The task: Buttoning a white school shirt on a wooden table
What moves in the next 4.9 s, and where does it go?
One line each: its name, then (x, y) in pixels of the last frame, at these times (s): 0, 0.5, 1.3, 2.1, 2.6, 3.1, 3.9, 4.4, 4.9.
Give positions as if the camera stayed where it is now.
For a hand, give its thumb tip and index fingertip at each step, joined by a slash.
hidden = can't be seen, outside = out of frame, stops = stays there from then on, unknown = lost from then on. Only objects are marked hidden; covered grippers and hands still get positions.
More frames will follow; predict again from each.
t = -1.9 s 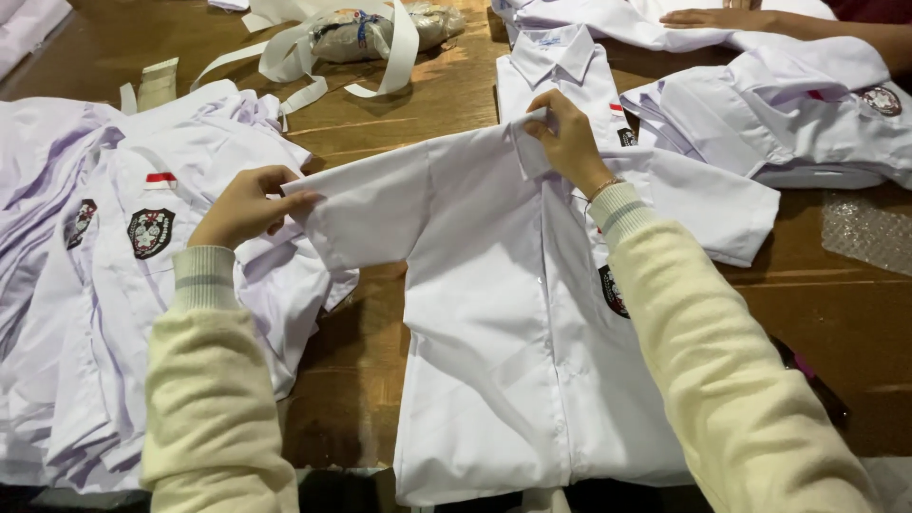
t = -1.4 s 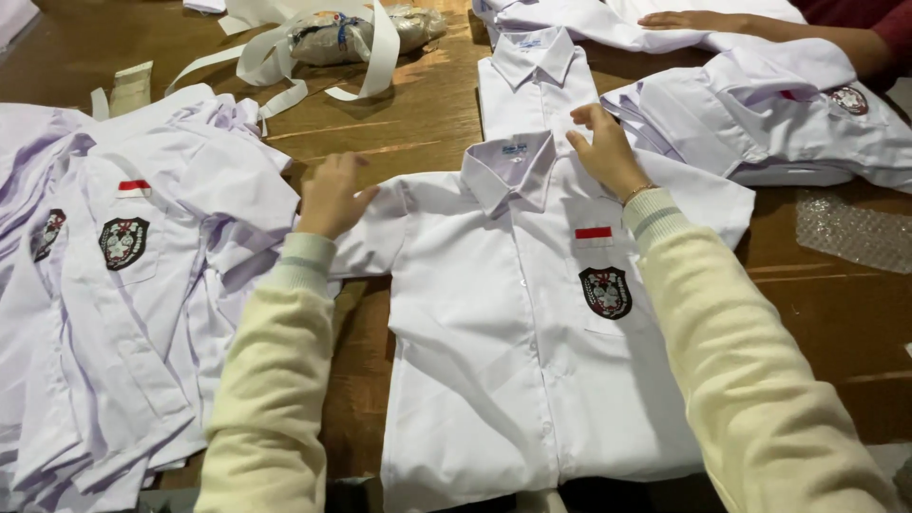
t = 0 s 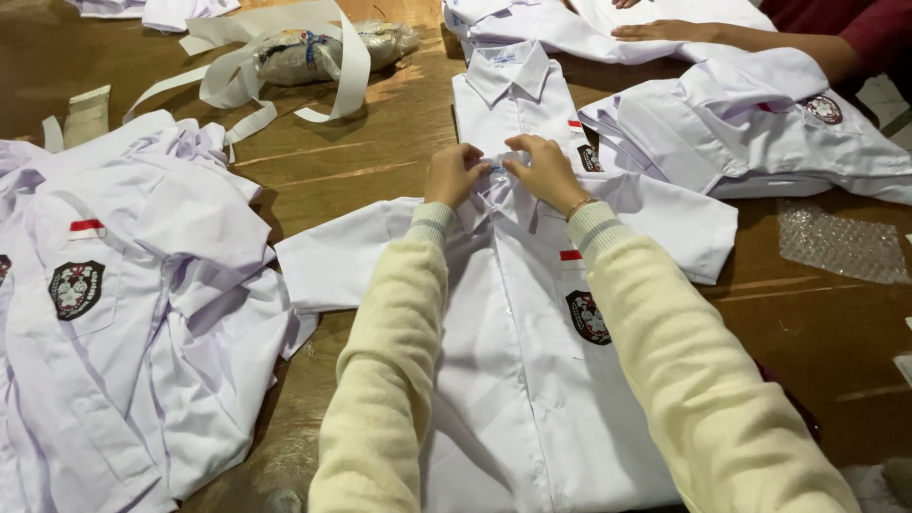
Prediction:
left hand: (489, 166)/(481, 156) (481, 170)/(479, 164) (515, 169)/(542, 152) (505, 150)/(506, 146) (512, 164)/(512, 143) (509, 164)/(511, 145) (508, 182)/(519, 155) (520, 186)/(522, 175) (519, 213)/(525, 152)
right hand: (505, 162)/(505, 144) (502, 163)/(503, 159) (576, 187)/(587, 180) (639, 196)/(657, 185) (546, 201)/(548, 186) (537, 186)/(542, 182) (678, 347)/(681, 362) (832, 472)/(849, 482) (577, 212)/(575, 203)

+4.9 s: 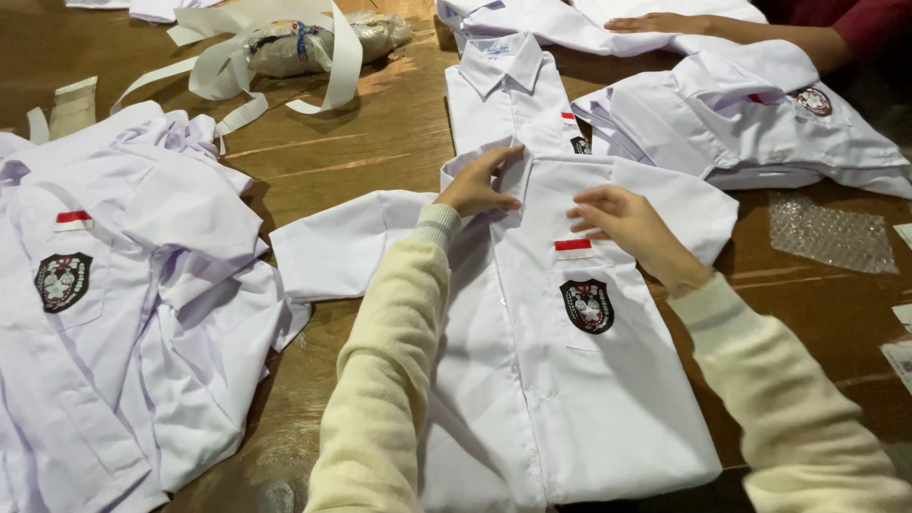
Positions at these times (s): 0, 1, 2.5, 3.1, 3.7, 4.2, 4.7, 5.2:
left hand: (519, 209)/(525, 147) (522, 211)/(523, 151) (410, 190)/(406, 180) (389, 183)/(377, 197) (436, 173)/(423, 174) (440, 179)/(438, 166) (439, 178)/(438, 168) (445, 181)/(446, 166)
right hand: (578, 208)/(576, 199) (538, 178)/(552, 165) (438, 195)/(438, 142) (446, 158)/(457, 144) (449, 147)/(460, 144) (470, 170)/(455, 144) (473, 162)/(456, 142) (469, 152)/(458, 146)

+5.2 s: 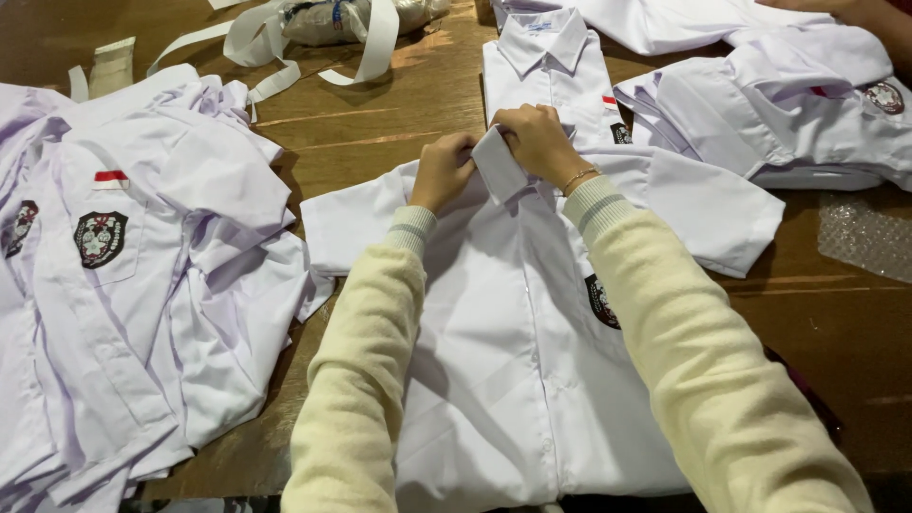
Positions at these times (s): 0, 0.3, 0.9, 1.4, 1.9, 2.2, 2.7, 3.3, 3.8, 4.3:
left hand: (477, 163)/(480, 147) (477, 160)/(478, 151) (490, 156)/(482, 140) (494, 142)/(488, 135) (484, 141)/(476, 132) (495, 182)/(493, 177) (491, 167)/(489, 167) (493, 176)/(492, 172) (528, 172)/(514, 173) (542, 164)/(528, 154)
right hand: (505, 134)/(494, 127) (498, 128)/(485, 123) (485, 150)/(493, 117) (504, 181)/(529, 174) (499, 188)/(515, 166) (508, 229)/(512, 224) (520, 489)/(520, 498) outside outside/(504, 430) (565, 470)/(563, 393)

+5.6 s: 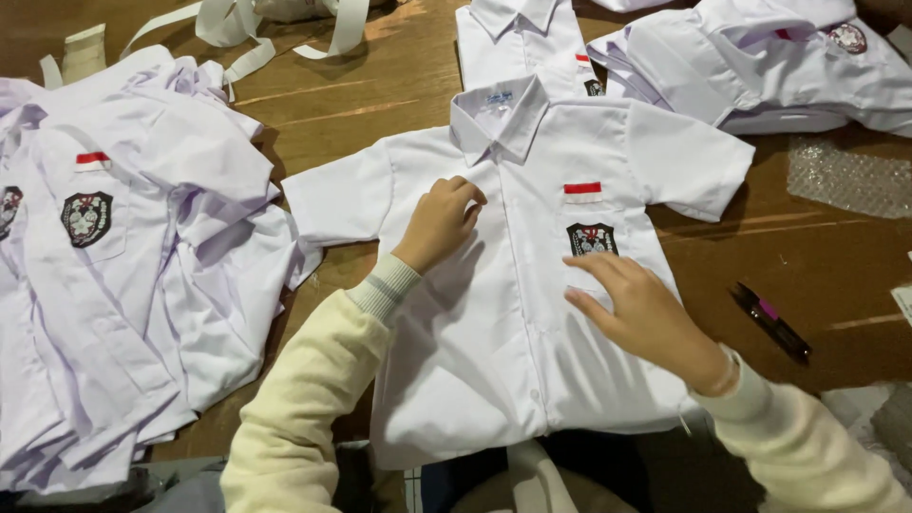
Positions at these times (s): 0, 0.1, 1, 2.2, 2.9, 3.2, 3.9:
left hand: (477, 211)/(479, 204) (488, 230)/(487, 212) (505, 213)/(500, 206) (506, 205)/(504, 205) stops
right hand: (568, 298)/(562, 265) (536, 259)/(537, 239) (519, 203)/(522, 197) (523, 194)/(523, 191) (517, 200)/(520, 198) (518, 204)/(513, 196) (522, 201)/(513, 190)

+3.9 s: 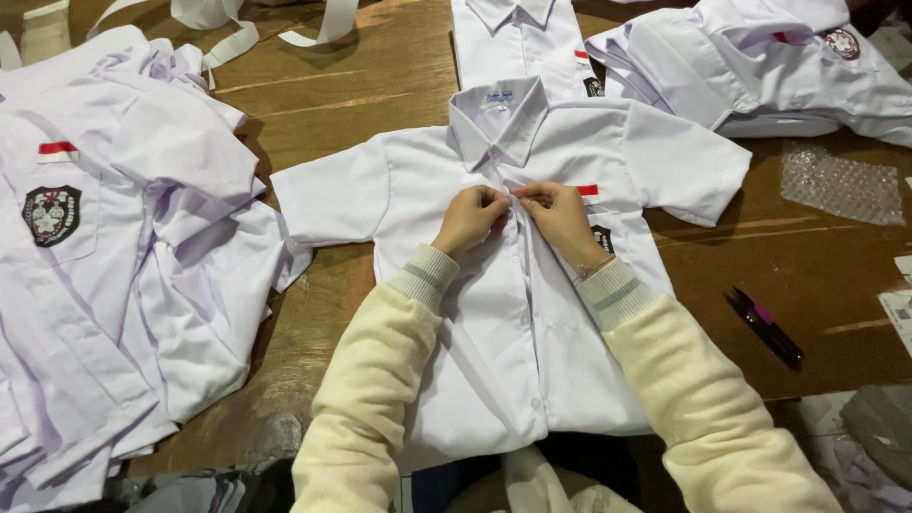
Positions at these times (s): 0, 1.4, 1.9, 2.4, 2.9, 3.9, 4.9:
left hand: (509, 203)/(507, 206) (504, 199)/(498, 202) stops

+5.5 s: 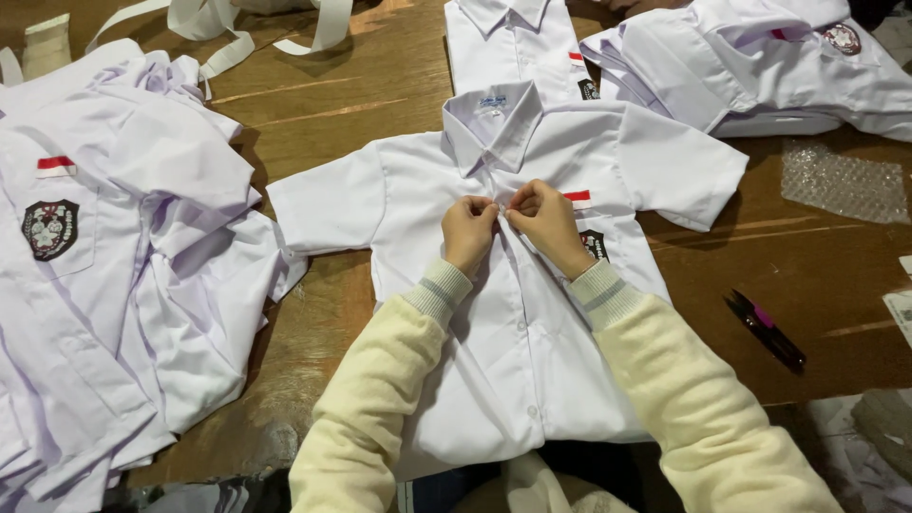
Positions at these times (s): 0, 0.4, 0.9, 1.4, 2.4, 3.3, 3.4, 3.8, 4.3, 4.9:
left hand: (493, 205)/(491, 204) (496, 205)/(494, 201) (496, 211)/(485, 207) (493, 212)/(482, 213) (496, 214)/(484, 210) (500, 228)/(498, 215) (503, 220)/(501, 216) (504, 215)/(502, 220) (474, 156)/(480, 149) (489, 151)/(490, 138)
right hand: (508, 214)/(512, 203) (510, 213)/(515, 202) (508, 215)/(513, 201) (507, 216)/(511, 205) (510, 208)/(511, 200) (506, 209)/(511, 209) (509, 207)/(513, 211) (511, 205)/(514, 210) (529, 289)/(539, 276) (519, 306)/(534, 293)

